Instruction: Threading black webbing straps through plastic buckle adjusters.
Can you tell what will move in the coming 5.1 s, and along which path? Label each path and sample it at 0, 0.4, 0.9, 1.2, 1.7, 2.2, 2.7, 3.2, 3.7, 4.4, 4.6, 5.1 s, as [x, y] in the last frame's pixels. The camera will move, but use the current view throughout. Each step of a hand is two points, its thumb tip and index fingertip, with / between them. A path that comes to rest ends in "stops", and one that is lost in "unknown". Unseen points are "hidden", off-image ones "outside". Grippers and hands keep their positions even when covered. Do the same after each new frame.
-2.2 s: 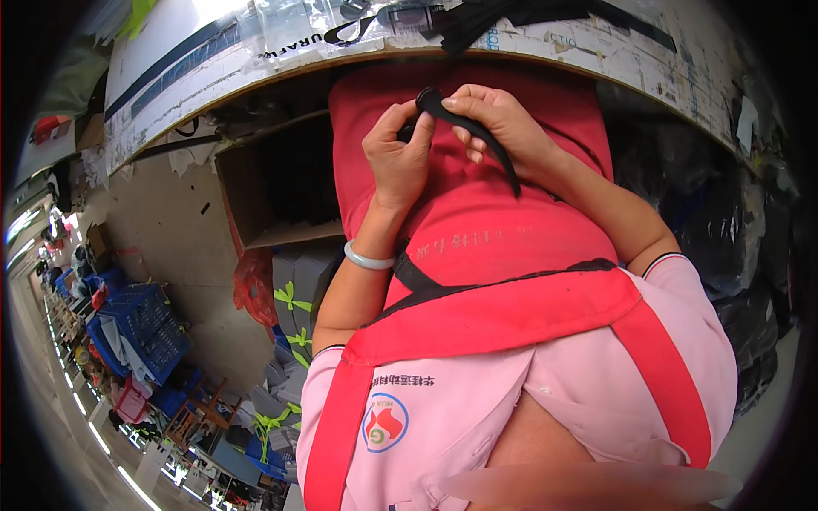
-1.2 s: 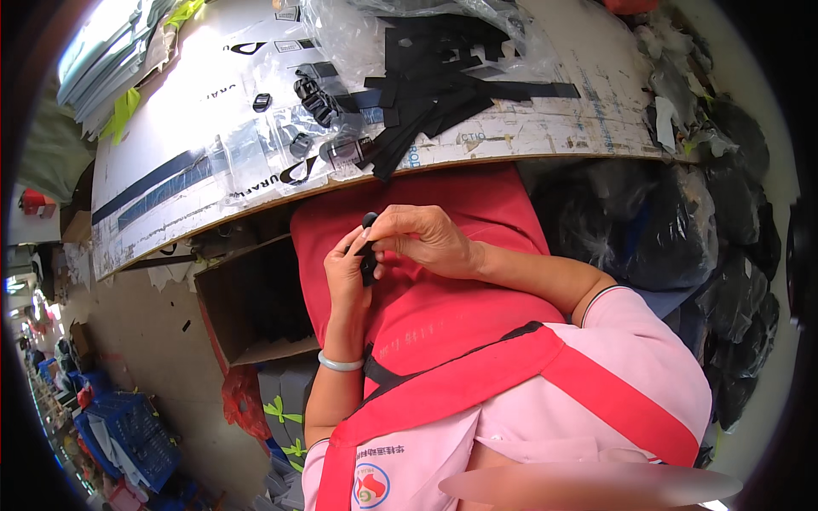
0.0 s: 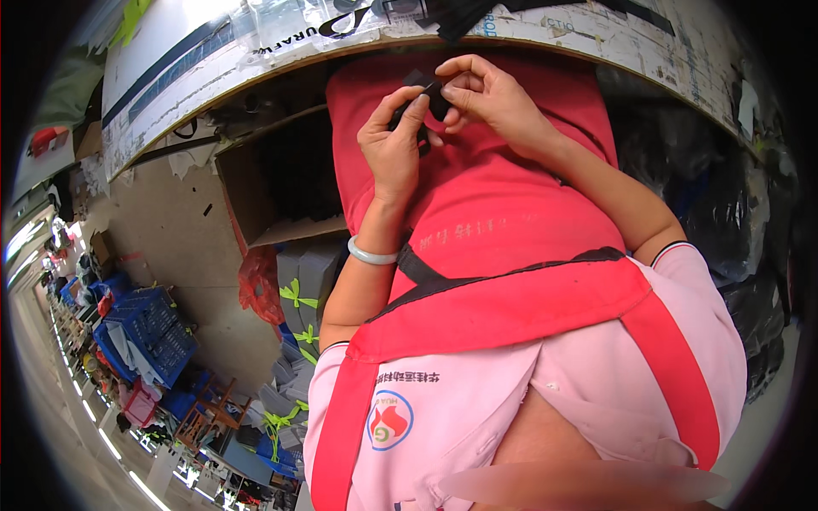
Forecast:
black webbing strap: [432, 96] [443, 111] [425, 86] [333, 148] hidden hidden hidden hidden hidden hidden hidden hidden
black plastic buckle: [432, 88] [442, 120] [423, 107] [333, 157] hidden hidden hidden hidden hidden hidden hidden hidden
black webbing strap: hidden hidden hidden hidden hidden hidden hidden [460, 120] [457, 118] [441, 110] [435, 110] [440, 132]
black plastic buckle: hidden hidden hidden hidden [426, 116] [418, 113] [428, 106] [421, 94] [427, 94] [424, 91] [426, 93] [437, 113]
handful of black plastic buckles: [412, 129] [412, 143] [394, 158] [404, 156] [418, 158] [422, 138] [419, 143] [406, 128] [411, 129] [412, 132] [411, 134] [407, 139]
left hand: [423, 101]/[421, 92] [434, 123]/[435, 115] [393, 125]/[397, 115] [419, 136]/[401, 108] [422, 126]/[420, 101] [428, 104]/[422, 108] [429, 113]/[430, 105] [422, 105]/[425, 101] [429, 112]/[425, 100] [418, 96]/[419, 89] [424, 101]/[422, 89] [436, 120]/[434, 106]
right hand: [446, 88]/[442, 94] [452, 82]/[447, 82] [436, 63]/[438, 59] [369, 116]/[357, 97] [432, 103]/[427, 114] outside outside [440, 100]/[448, 116] [442, 78]/[437, 87] [446, 101]/[453, 107] [436, 96]/[442, 103] [444, 103]/[444, 112]

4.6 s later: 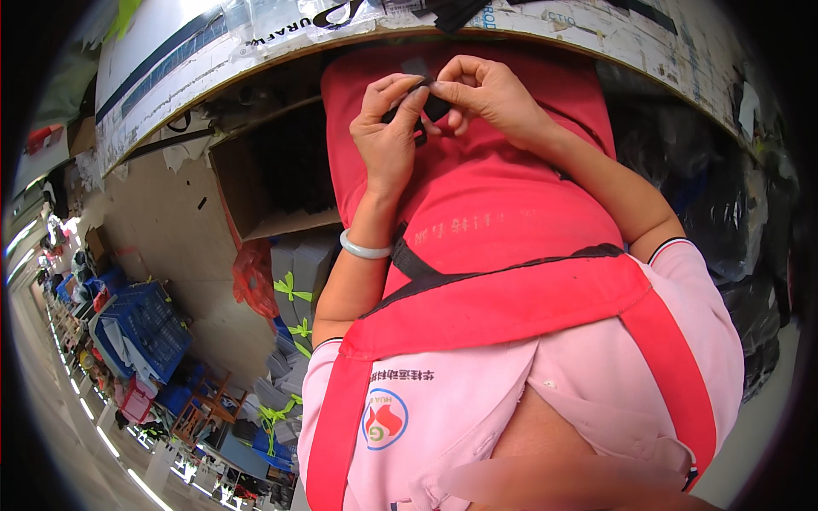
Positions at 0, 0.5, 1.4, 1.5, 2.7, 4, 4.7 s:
black webbing strap: [433, 101] [439, 124] [318, 149] hidden hidden hidden hidden
black plastic buckle: [424, 84] [436, 105] [303, 164] hidden hidden hidden hidden
black webbing strap: hidden hidden hidden hidden [433, 121] [364, 117] [397, 102]
black plastic buckle: hidden hidden hidden hidden [392, 100] [352, 100] [401, 102]
handful of black plastic buckles: [409, 125] [404, 130] [273, 220] [265, 212] [385, 123] hidden hidden
left hand: [423, 92]/[420, 80] [434, 112]/[433, 97] [255, 190]/[254, 177] [238, 195]/[248, 183] [412, 109]/[412, 107] [376, 104]/[386, 105] [401, 104]/[411, 104]
right hand: [435, 87]/[441, 95] [443, 94]/[443, 104] [434, 56]/[430, 48] outside [421, 104]/[427, 112] [379, 136]/[363, 132] [393, 89]/[394, 92]

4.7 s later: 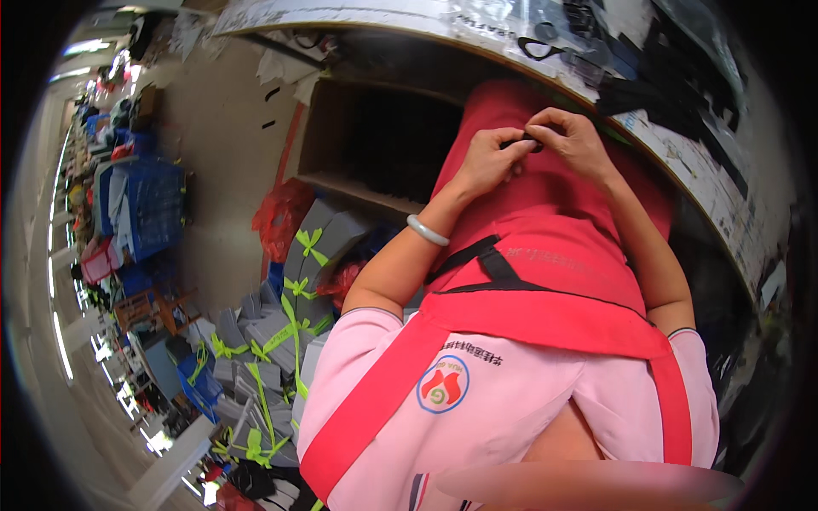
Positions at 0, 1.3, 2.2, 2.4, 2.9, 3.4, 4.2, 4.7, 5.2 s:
black webbing strap: hidden [579, 181] [584, 177] [582, 181] [577, 169] [581, 183] [560, 161] [555, 173] [531, 157]
black plastic buckle: hidden [556, 125] [556, 134] [548, 131] [554, 135] [555, 143] [553, 138] [559, 160] [519, 172]
handful of black plastic buckles: hidden [529, 141] [529, 155] [520, 151] [528, 156] [522, 156] [534, 161] [525, 163] [491, 157]
left hand: [531, 144]/[535, 148] [554, 137]/[558, 140] [549, 146]/[553, 136] [543, 145]/[545, 137] [546, 147]/[553, 135] [545, 157]/[549, 146] [549, 134]/[552, 132] [553, 165]/[561, 157] [507, 167]/[517, 161]
right hand: [533, 128]/[529, 131] [576, 158]/[572, 170] [573, 133]/[563, 144] [568, 139]/[561, 152] [569, 134]/[561, 146] [566, 139]/[555, 142] [568, 151]/[570, 159] [569, 152]/[560, 154] [559, 148]/[562, 140]

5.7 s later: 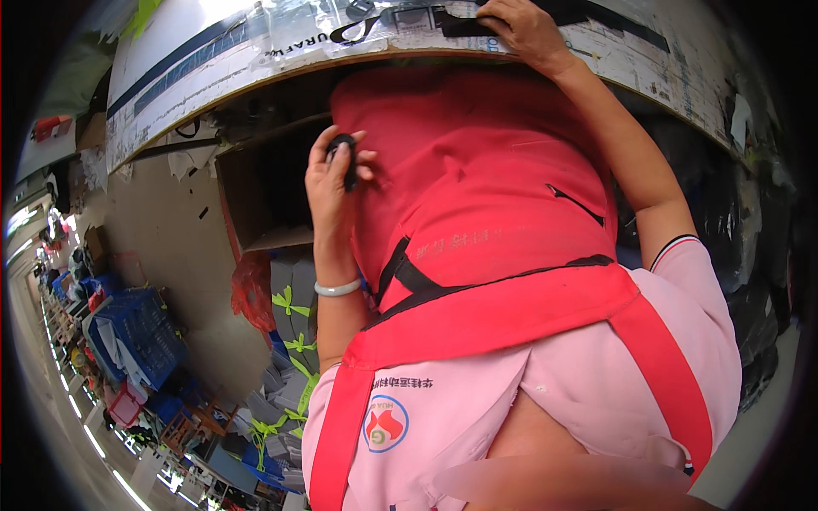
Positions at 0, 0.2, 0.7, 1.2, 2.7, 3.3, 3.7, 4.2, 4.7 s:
black webbing strap: hidden hidden [467, 132] [468, 144] [464, 136] [430, 108] [432, 120] [435, 143] [425, 135]
black plastic buckle: [343, 143] [393, 130] [406, 123] [411, 124] [420, 113] [419, 101] [422, 106] [431, 126] [420, 122]
handful of black plastic buckles: [346, 169] [391, 158] [395, 136] hidden [401, 150] [413, 144] [405, 136] [399, 146] [392, 147]
left hand: [342, 146]/[341, 130] [399, 130]/[400, 130] [428, 129]/[421, 129] [423, 125]/[419, 117] [400, 109]/[415, 112] [410, 107]/[423, 109] [417, 115]/[415, 101] [424, 130]/[425, 121] [417, 129]/[417, 122]
right hand: [486, 24]/[488, 18] [514, 3]/outside [428, 108]/[425, 107] [422, 114]/[424, 126] [430, 106]/[421, 107] [434, 93]/[423, 95] [431, 105]/[439, 110] [435, 112]/[436, 124] [439, 113]/[436, 121]

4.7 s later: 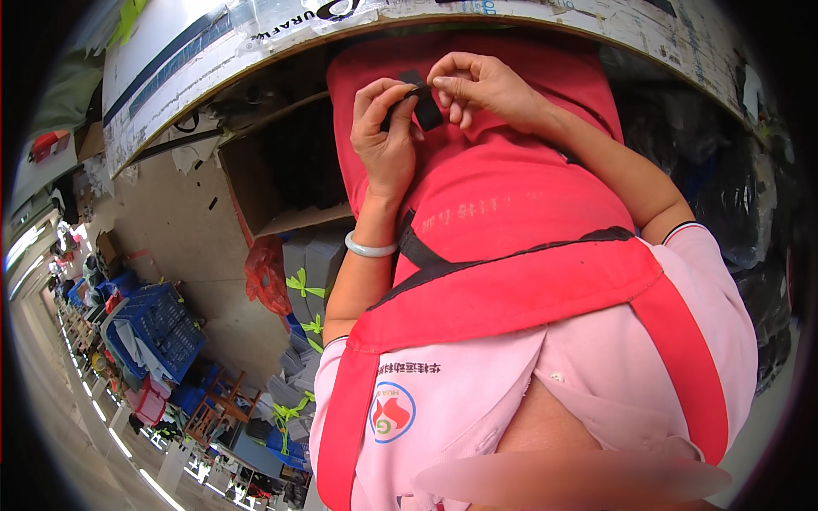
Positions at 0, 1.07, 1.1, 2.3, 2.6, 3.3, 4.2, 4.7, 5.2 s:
black webbing strap: [424, 103] [388, 114] [360, 119] hidden hidden hidden hidden hidden hidden
black plastic buckle: [418, 91] [382, 135] [358, 140] hidden hidden hidden hidden hidden hidden
black webbing strap: hidden hidden hidden [451, 84] [488, 94] [482, 94] [447, 91] [441, 98] [443, 97]
black plastic buckle: hidden hidden hidden [408, 67] [417, 79] [424, 74] [425, 73] [439, 91] [442, 107]
handful of black plastic buckles: [390, 119] hidden hidden [407, 115] hidden hidden hidden hidden hidden
left hand: [415, 98]/[414, 90] [365, 140]/[364, 123] [343, 147]/[341, 129] [398, 70]/[416, 80] [427, 86]/[437, 99] [429, 87]/[428, 75] [420, 78]/[424, 72] [436, 101]/[435, 89] [436, 109]/[438, 104]
right hand: [437, 80]/[435, 89] [426, 84]/[427, 85] [427, 86]/[429, 85] [441, 71]/[437, 71] [448, 64]/[450, 73] [449, 56]/[443, 70] [450, 82]/[460, 92] [449, 79]/[445, 86] [443, 73]/[443, 66]

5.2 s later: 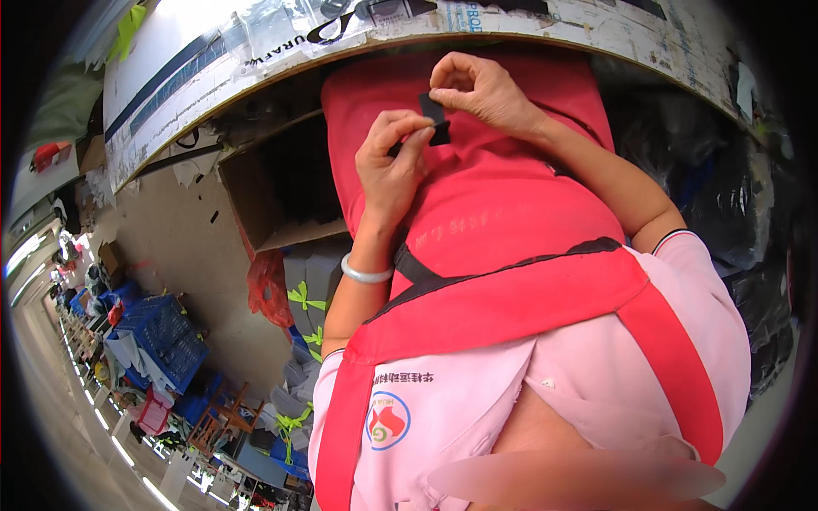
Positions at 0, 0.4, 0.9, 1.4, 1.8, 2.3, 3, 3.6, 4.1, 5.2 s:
black webbing strap: hidden outside [451, 41] [468, 146] [465, 144] [462, 140] [464, 129] [431, 115] [419, 112] hidden
black plastic buckle: hidden [282, 214] [385, 124] [408, 125] [404, 124] [404, 120] [409, 104] [413, 103] [412, 105] hidden
left hand: [427, 132]/[428, 126] [255, 200]/[262, 189] [390, 127]/[391, 122] [417, 132]/[411, 124] [415, 129]/[405, 117] [415, 129]/[406, 116] [403, 117]/[402, 111] [407, 108]/[413, 101] [407, 118]/[406, 106] [302, 157]/[292, 136]
right hand: [434, 95]/[434, 87] [466, 2]/outside [467, 49]/[464, 35] [424, 122]/[433, 133] [418, 120]/[429, 135] [415, 119]/[419, 125] [419, 107]/[415, 109] [432, 107]/[444, 113] [425, 92]/[423, 96] [425, 131]/[424, 134]

